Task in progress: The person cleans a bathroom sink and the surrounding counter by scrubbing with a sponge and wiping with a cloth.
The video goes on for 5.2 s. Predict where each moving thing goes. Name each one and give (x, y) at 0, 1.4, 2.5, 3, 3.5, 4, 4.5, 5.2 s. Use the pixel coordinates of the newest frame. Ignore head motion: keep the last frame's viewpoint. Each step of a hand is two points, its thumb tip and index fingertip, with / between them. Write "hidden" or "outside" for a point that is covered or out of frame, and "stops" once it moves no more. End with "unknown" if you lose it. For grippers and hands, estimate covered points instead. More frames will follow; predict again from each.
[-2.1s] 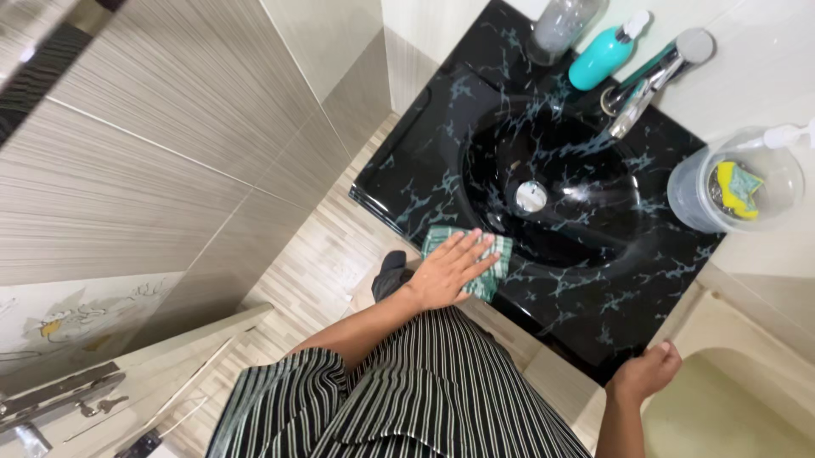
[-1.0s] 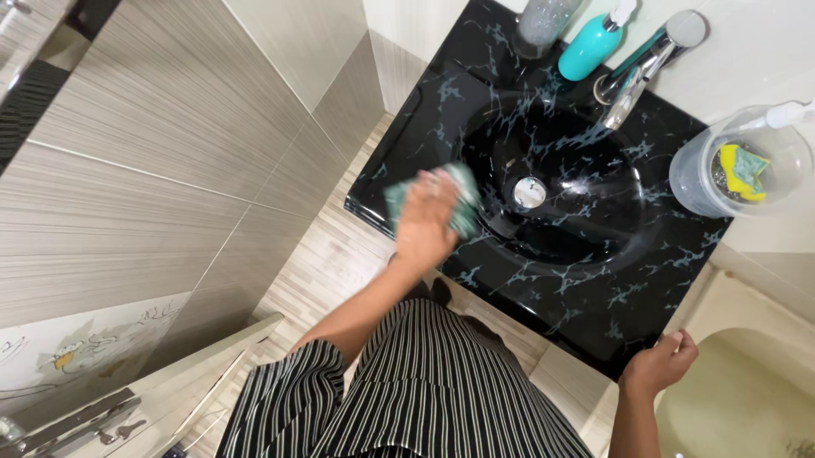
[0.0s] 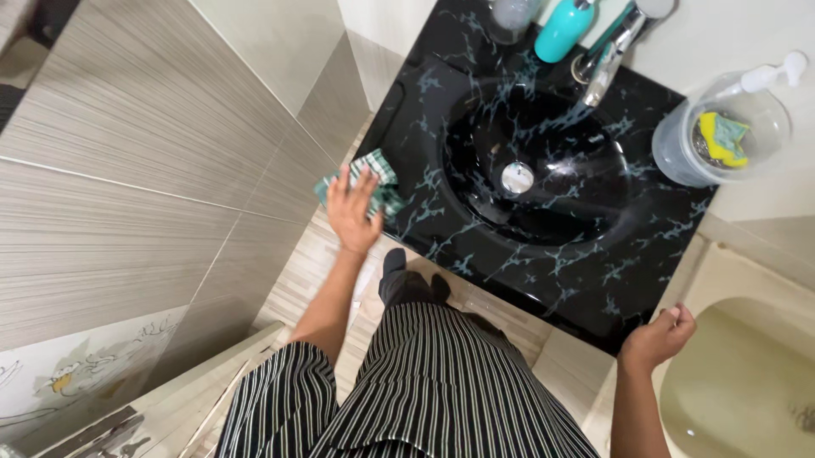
green plaid cloth: (362, 188) (563, 292) (605, 340) (549, 329) (598, 308) (565, 298) (470, 262) (386, 201)
left hand: (381, 203)/(376, 177) (404, 203)/(407, 190) (432, 191)/(438, 180) (453, 214)/(462, 202) (427, 217)/(435, 200) (427, 204)/(433, 191) (385, 217)/(385, 206) (416, 212)/(398, 180)
right hand: (674, 314)/(677, 308) (530, 278)/(558, 254) (619, 334)/(653, 359) (580, 341)/(559, 322) (584, 293)/(624, 292) (537, 301)/(559, 269) (479, 290)/(494, 249) (619, 292)/(640, 277)

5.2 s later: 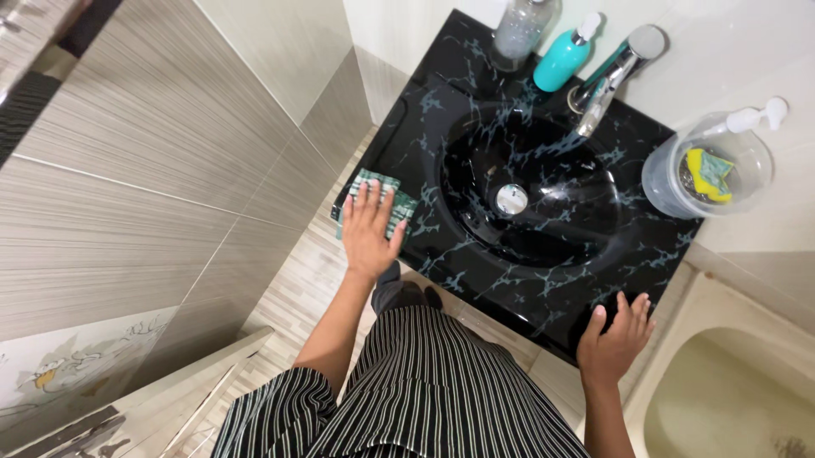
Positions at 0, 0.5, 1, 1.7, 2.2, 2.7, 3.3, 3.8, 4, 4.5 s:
green plaid cloth: (376, 206) (382, 159) (372, 165) (355, 168) (408, 72) (426, 32) (422, 47) (405, 112) (425, 54) (374, 153)
left hand: (405, 219)/(390, 187) (411, 178)/(405, 138) (404, 185)/(393, 143) (384, 194)/(380, 150) (435, 100)/(424, 54) (452, 47)/(439, 5) (444, 68)/(441, 28) (431, 131)/(424, 88) (448, 72)/(439, 32) (402, 173)/(394, 130)
right hand: (599, 307)/(620, 294) (592, 300)/(613, 291) (588, 301)/(612, 292) (586, 305)/(613, 285) (592, 292)/(615, 275) (585, 299)/(604, 278) (589, 284)/(606, 269) (591, 301)/(606, 289) (593, 296)/(610, 280) (593, 307)/(614, 289)

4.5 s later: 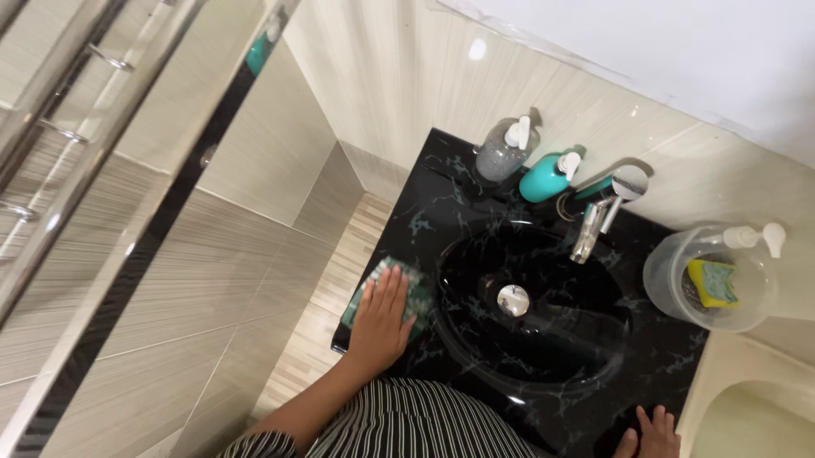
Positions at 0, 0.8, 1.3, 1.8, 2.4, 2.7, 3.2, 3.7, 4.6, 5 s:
green plaid cloth: (387, 295) (428, 175) (425, 209) (437, 176) (432, 218) (420, 251) (406, 305) (396, 322) (401, 252) (405, 243)
left hand: (416, 311)/(404, 271) (446, 185)/(453, 154) (444, 224)/(442, 191) (453, 190)/(451, 161) (427, 225)/(448, 207) (421, 261)/(439, 243) (406, 314)/(418, 291) (407, 333)/(413, 311) (414, 274)/(420, 246) (408, 257)/(421, 234)
right hand: (619, 413)/(637, 388) (615, 413)/(632, 391) (620, 416)/(636, 397) (628, 402)/(639, 381) (614, 407)/(625, 386) (629, 419)/(641, 402) (629, 413)/(638, 393) (631, 425)/(641, 403) (512, 262)/(520, 241) (489, 195)/(509, 170)

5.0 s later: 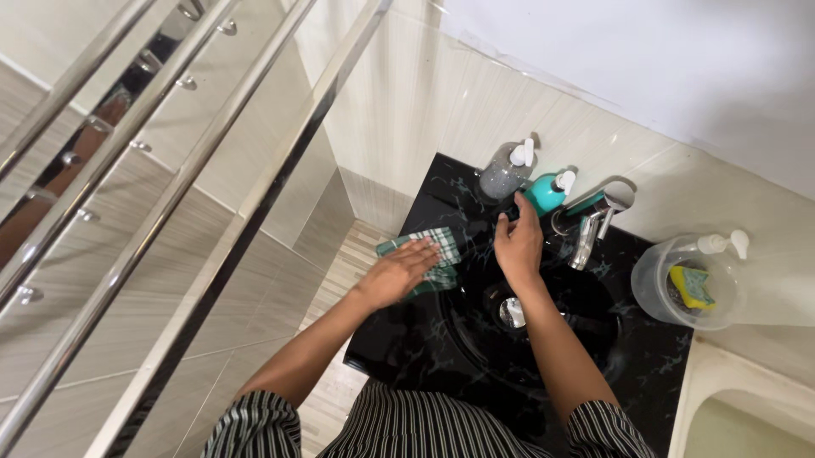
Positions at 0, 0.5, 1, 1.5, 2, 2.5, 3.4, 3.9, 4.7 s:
green plaid cloth: (422, 260) (424, 237) (475, 196) (487, 199) (491, 198) (490, 200) (478, 207) (470, 215) (381, 322)
clear gray pump bottle: (507, 169) (515, 180) (549, 282) (543, 295) (544, 301) (557, 304) (557, 313) (549, 312) (510, 178)
left hand: (424, 273)/(437, 251) (430, 254)/(441, 228) (482, 212)/(497, 193) (489, 215)/(510, 195) (497, 210)/(513, 192) (490, 211)/(512, 195) (478, 220)/(499, 203) (467, 232)/(492, 213) (385, 334)/(401, 312)
right hand: (501, 215)/(519, 192) (485, 190)/(541, 166) (528, 295)/(573, 270) (522, 309)/(566, 277) (525, 314)/(568, 283) (537, 321)/(582, 289) (539, 327)/(586, 296) (533, 328)/(574, 299) (483, 191)/(540, 168)

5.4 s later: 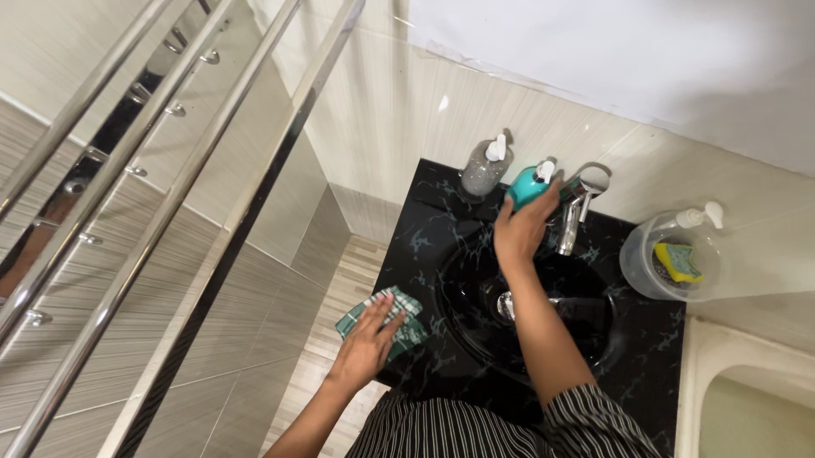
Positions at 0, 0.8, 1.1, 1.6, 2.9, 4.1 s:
green plaid cloth: (382, 322) (498, 223) (492, 228) (497, 224) (506, 215) (420, 272)
turquoise pump bottle: (528, 187) (567, 265) (579, 266) (588, 270) (586, 285) (558, 280)
left hand: (390, 338)/(402, 312) (497, 237)/(518, 221) (495, 243)/(509, 220) (497, 238)/(512, 214) (507, 228)/(519, 207) (420, 283)/(435, 262)
right hand: (508, 200)/(558, 180) (550, 270)/(597, 252) (564, 272)/(610, 253) (572, 274)/(621, 257) (567, 292)/(609, 264) (544, 287)/(590, 257)

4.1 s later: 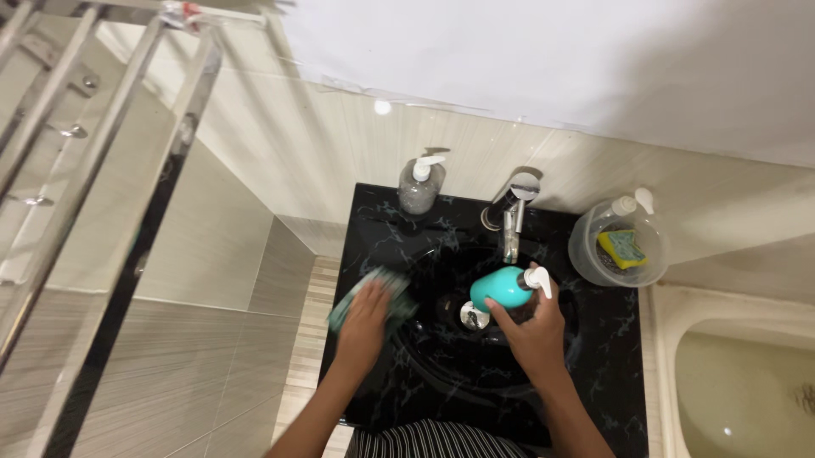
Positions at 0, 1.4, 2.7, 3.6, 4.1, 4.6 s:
green plaid cloth: (373, 302) (348, 338) (370, 365) (436, 391) (458, 410) (583, 391)
clear gray pump bottle: (422, 184) (422, 181) (440, 191) stops
turquoise pump bottle: (503, 289) (472, 198) stops
left hand: (375, 312)/(386, 288) (361, 348)/(367, 324) (379, 371)/(382, 345) (403, 393)/(400, 373) (372, 383)/(372, 365) (490, 334)/(488, 317)
right hand: (487, 301)/(527, 262) (396, 197)/(448, 173) (509, 285)/(512, 275) (546, 330)/(544, 319) (430, 415)/(431, 367) (564, 402)/(572, 364)

